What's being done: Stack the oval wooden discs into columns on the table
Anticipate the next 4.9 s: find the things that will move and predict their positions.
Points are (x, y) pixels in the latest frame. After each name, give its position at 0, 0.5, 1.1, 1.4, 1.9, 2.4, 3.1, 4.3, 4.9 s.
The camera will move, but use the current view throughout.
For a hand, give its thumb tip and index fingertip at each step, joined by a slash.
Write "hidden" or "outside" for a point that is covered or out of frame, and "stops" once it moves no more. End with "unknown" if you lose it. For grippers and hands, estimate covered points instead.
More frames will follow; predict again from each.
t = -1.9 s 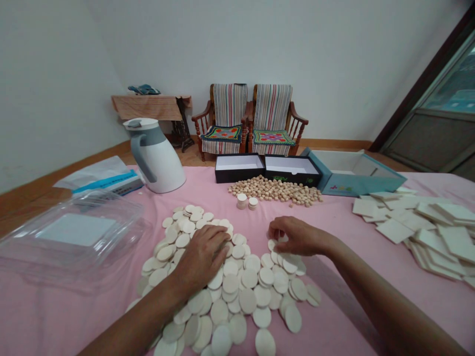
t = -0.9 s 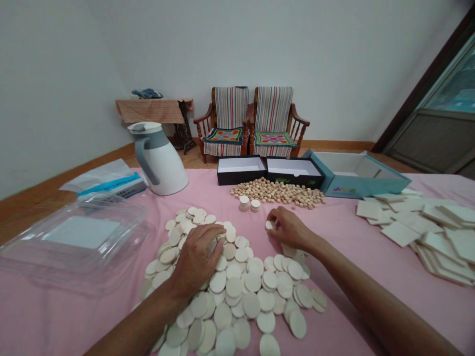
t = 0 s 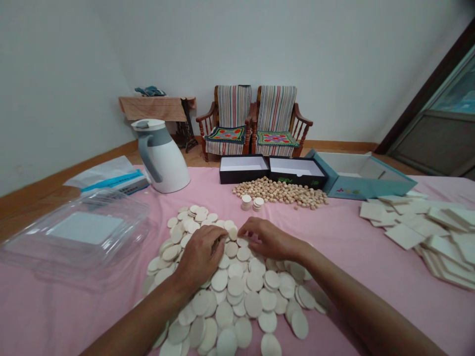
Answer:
oval wooden disc: (243, 241) (247, 241) (260, 205) (259, 200) (258, 200) (258, 200) (257, 200) (257, 200) hidden
oval wooden disc: hidden hidden (244, 243) (244, 243) (244, 243) (244, 243) (244, 243) (258, 214) (257, 198)
right hand: (254, 243)/(241, 238) (257, 238)/(248, 238) (262, 211)/(258, 207) (264, 202)/(258, 199) (265, 205)/(262, 197) (266, 206)/(259, 201) (269, 207)/(265, 202) (261, 220)/(259, 214) (266, 200)/(265, 198)

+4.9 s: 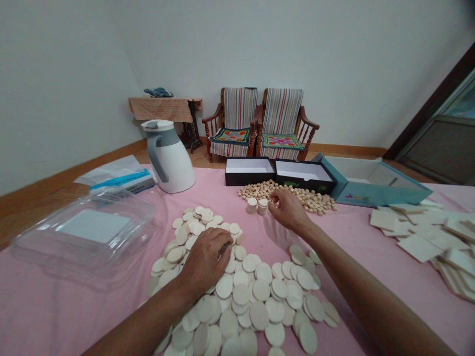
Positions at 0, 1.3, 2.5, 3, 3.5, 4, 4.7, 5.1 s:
oval wooden disc: (240, 238) (270, 224) (261, 201) (265, 198) (263, 203) (262, 203) (274, 212) (274, 212)
right hand: (272, 204)/(271, 202) (275, 229)/(270, 222) (261, 203)/(266, 201) (268, 203)/(262, 194) (268, 207)/(262, 193) (264, 209)/(260, 197) (305, 248)/(292, 246) (304, 252)/(289, 249)

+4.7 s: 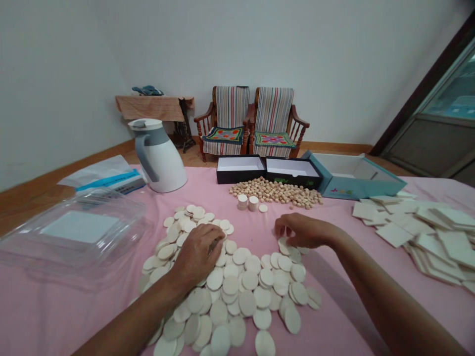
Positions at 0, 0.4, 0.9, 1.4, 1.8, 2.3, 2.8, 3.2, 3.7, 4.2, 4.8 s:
oval wooden disc: (284, 241) (283, 243) (278, 245) (279, 215) (276, 219) (276, 221) (263, 206) (262, 206) (263, 206) (263, 206) hidden
oval wooden disc: hidden hidden hidden (302, 247) (302, 247) (302, 247) (302, 247) (302, 247) (302, 242) (290, 218) (262, 206)
right hand: (292, 240)/(280, 239) (291, 243)/(278, 242) (289, 250)/(281, 243) (282, 214)/(283, 212) (284, 215)/(283, 216) (281, 224)/(273, 221) (266, 211)/(262, 207) (266, 210)/(262, 207) (307, 251)/(299, 242) (293, 229)/(284, 222) (268, 209)/(261, 199)

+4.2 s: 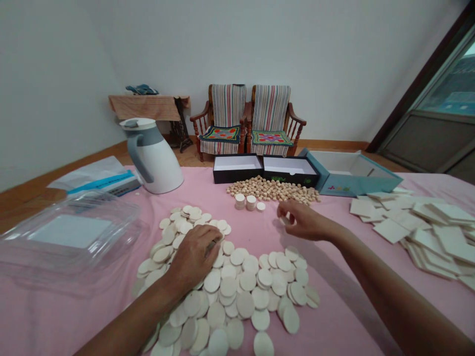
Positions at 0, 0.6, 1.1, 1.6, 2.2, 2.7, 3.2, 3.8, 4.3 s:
oval wooden disc: (288, 217) (259, 205) (261, 204) (261, 204) (261, 204) hidden hidden hidden hidden
oval wooden disc: (291, 253) (291, 253) (292, 253) (275, 226) (268, 206) (261, 202) stops
oval wooden disc: hidden hidden hidden (291, 254) (291, 254) (291, 254) (291, 254) (291, 254) (273, 229)
right hand: (291, 227)/(282, 221) (265, 208)/(259, 199) (304, 259)/(288, 250) (281, 224)/(277, 222) (272, 211)/(268, 206) (263, 205)/(261, 200) (261, 209)/(258, 202) (307, 258)/(289, 252) (283, 233)/(278, 228)

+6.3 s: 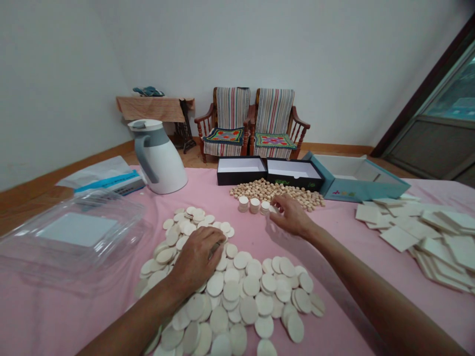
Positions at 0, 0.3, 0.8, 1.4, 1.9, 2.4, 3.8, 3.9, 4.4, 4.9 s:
oval wooden disc: (286, 266) (286, 266) (286, 266) (278, 232) (272, 205) (266, 203) stops
oval wooden disc: hidden hidden hidden (278, 265) (278, 265) (278, 265) (279, 261) (282, 250) (279, 238) (274, 241)
right hand: (274, 213)/(274, 211) (265, 205)/(269, 204) (289, 256)/(282, 249) (281, 238)/(275, 227) (274, 210)/(274, 206) (267, 205)/(269, 201) (287, 258)/(281, 257) (288, 246)/(280, 246) (279, 245)/(280, 237) (282, 248)/(275, 238)

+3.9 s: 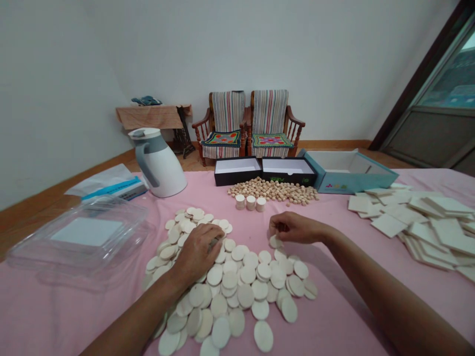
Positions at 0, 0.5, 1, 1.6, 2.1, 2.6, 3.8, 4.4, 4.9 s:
oval wooden disc: (276, 241) (274, 232) (269, 234) (262, 199) stops
left hand: (220, 241)/(226, 237) (219, 242)/(225, 238) (219, 243)/(226, 238) (219, 242)/(226, 238) (219, 243)/(226, 238) (219, 244)/(225, 238) (218, 244)/(226, 238) (219, 242)/(226, 238) (230, 253)/(237, 254)
right hand: (282, 238)/(275, 239) (275, 238)/(275, 231) (277, 240)/(270, 232) (265, 202)/(264, 199) (275, 207)/(271, 211) (271, 211)/(262, 213) (262, 204)/(254, 194) (276, 209)/(268, 202) (267, 236)/(261, 234)

